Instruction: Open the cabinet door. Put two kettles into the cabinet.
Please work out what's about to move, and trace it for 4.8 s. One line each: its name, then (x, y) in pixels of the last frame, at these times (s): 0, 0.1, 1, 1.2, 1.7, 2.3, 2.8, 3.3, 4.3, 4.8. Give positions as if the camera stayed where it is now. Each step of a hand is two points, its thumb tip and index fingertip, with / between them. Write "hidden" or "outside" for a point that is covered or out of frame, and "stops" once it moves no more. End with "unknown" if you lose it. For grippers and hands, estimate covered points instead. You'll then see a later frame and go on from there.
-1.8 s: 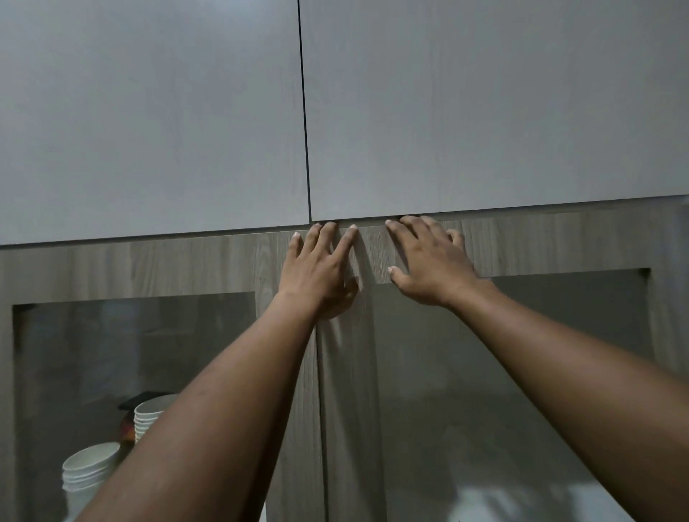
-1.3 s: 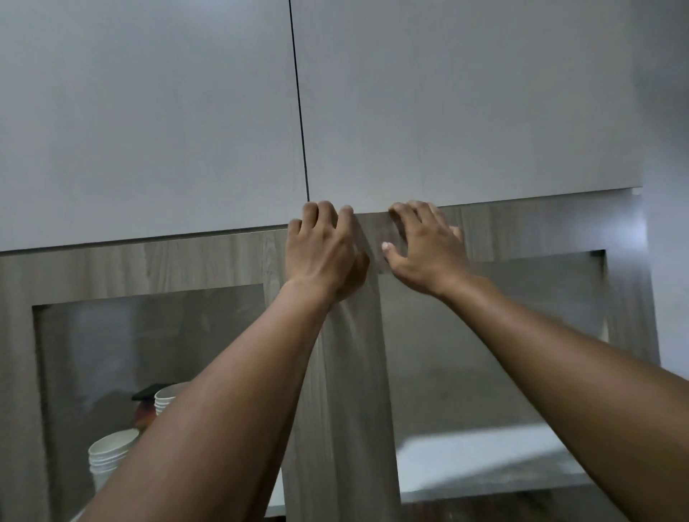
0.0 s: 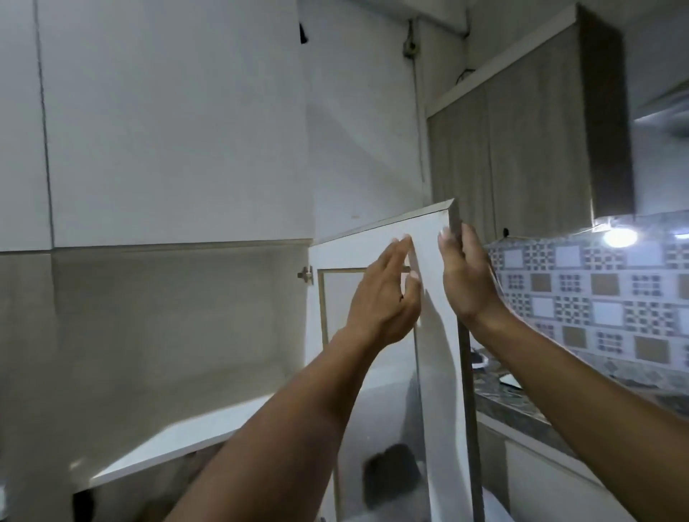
wood-framed glass cabinet door: (382, 387) (399, 384) (417, 371) (419, 379) (405, 368) stops
left hand: (415, 271)/(409, 233) (449, 279)/(435, 239) (479, 300)/(479, 260) (473, 304)/(472, 267) (343, 394)/(342, 356) outside unknown
right hand: (442, 228)/(430, 229) (470, 257)/(479, 232) (510, 299)/(527, 260) (511, 307)/(523, 265) (393, 390)/(394, 352) outside outside outside outside outside

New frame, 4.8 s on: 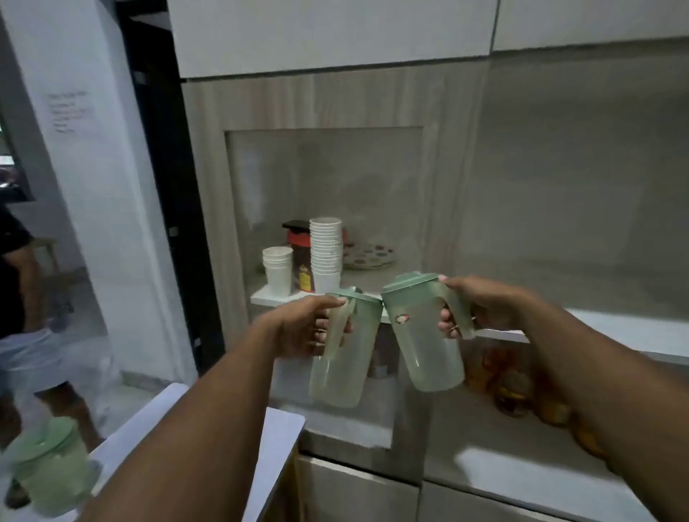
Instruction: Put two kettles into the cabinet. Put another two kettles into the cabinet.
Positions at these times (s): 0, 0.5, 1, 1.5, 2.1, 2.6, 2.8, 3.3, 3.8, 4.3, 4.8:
translucent pitcher with green lid: (424, 333) outside outside (648, 253) (631, 247) stops
translucent pitcher with green lid: (347, 348) (594, 277) (624, 274) (594, 252) (587, 244) stops
left hand: (345, 305)/(351, 326) (611, 256)/(616, 272) (649, 259)/(640, 267) (610, 241)/(602, 248) (606, 233)/(597, 243) (607, 226)/(580, 229) (594, 244)/(566, 246) (442, 290)/(417, 292) outside outside outside
right hand: (438, 278)/(442, 307) outside outside (664, 245)/(656, 251) (648, 234)/(640, 247) (658, 225)/(668, 223) (630, 241)/(629, 245) (470, 275)/(466, 275) (113, 427)/(117, 424) (58, 447)/(77, 455) (38, 459)/(66, 467)

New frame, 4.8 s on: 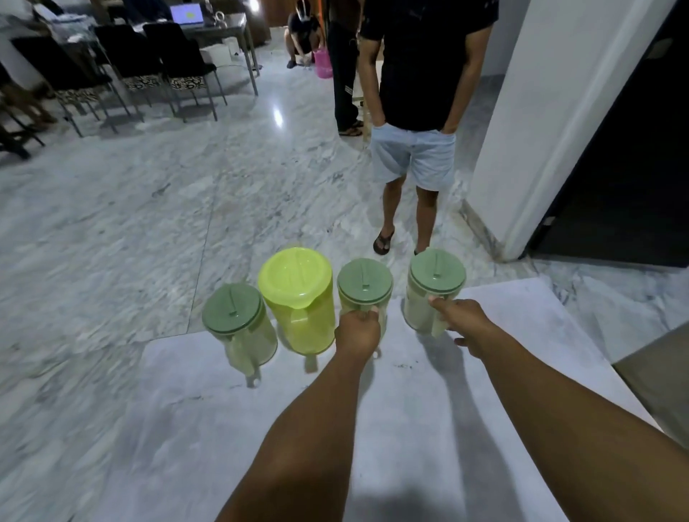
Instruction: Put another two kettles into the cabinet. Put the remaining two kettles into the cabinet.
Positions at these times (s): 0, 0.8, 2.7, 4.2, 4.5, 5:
translucent pitcher with green lid: (433, 291) outside hidden hidden hidden hidden
translucent pitcher with green lid: (364, 297) (609, 509) hidden hidden hidden hidden
left hand: (375, 308)/(376, 326) outside unknown
right hand: (428, 294)/(437, 311) outside unknown

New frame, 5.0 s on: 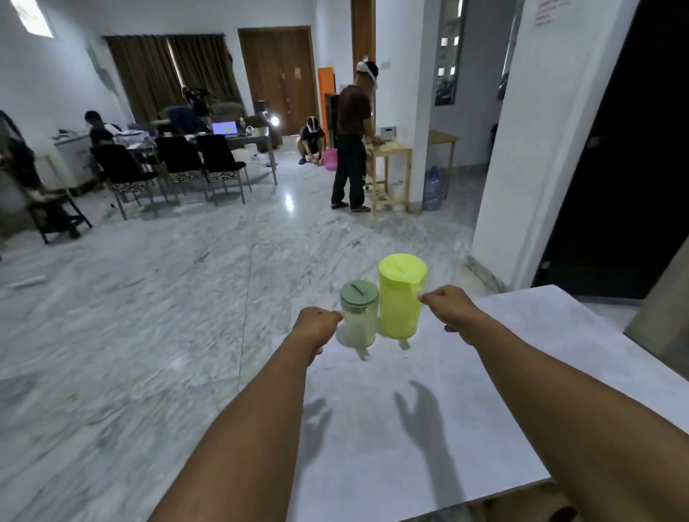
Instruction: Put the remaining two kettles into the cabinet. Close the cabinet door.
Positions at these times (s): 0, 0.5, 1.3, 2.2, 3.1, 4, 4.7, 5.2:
large lime-green pitcher: (402, 296) (402, 291) (501, 341) hidden hidden hidden hidden hidden
translucent pitcher with green lid: (360, 313) (359, 304) (407, 326) hidden hidden hidden hidden hidden
left hand: (340, 315)/(336, 324) (373, 313)/(366, 329) (420, 293)/(424, 307) unknown
right hand: (419, 293)/(431, 306) (400, 287)/(410, 301) (516, 275)/(515, 295) unknown

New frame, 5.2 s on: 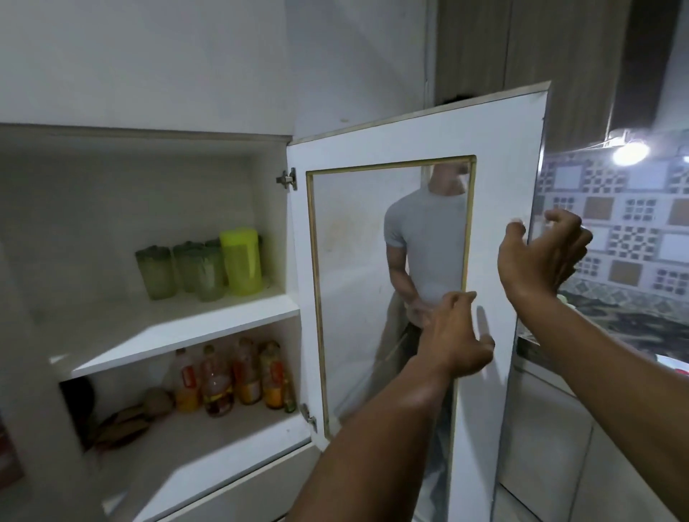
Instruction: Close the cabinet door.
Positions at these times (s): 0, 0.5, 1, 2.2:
wood-framed glass cabinet door: (398, 323) (380, 340) (257, 343) (216, 309)
left hand: (492, 338)/(476, 290) (471, 334)/(428, 296) (172, 369)/(143, 334) (39, 320)/(26, 272)
right hand: (516, 224)/(539, 222) (479, 199)/(453, 240) (159, 262)/(172, 240) (72, 301)/(55, 259)

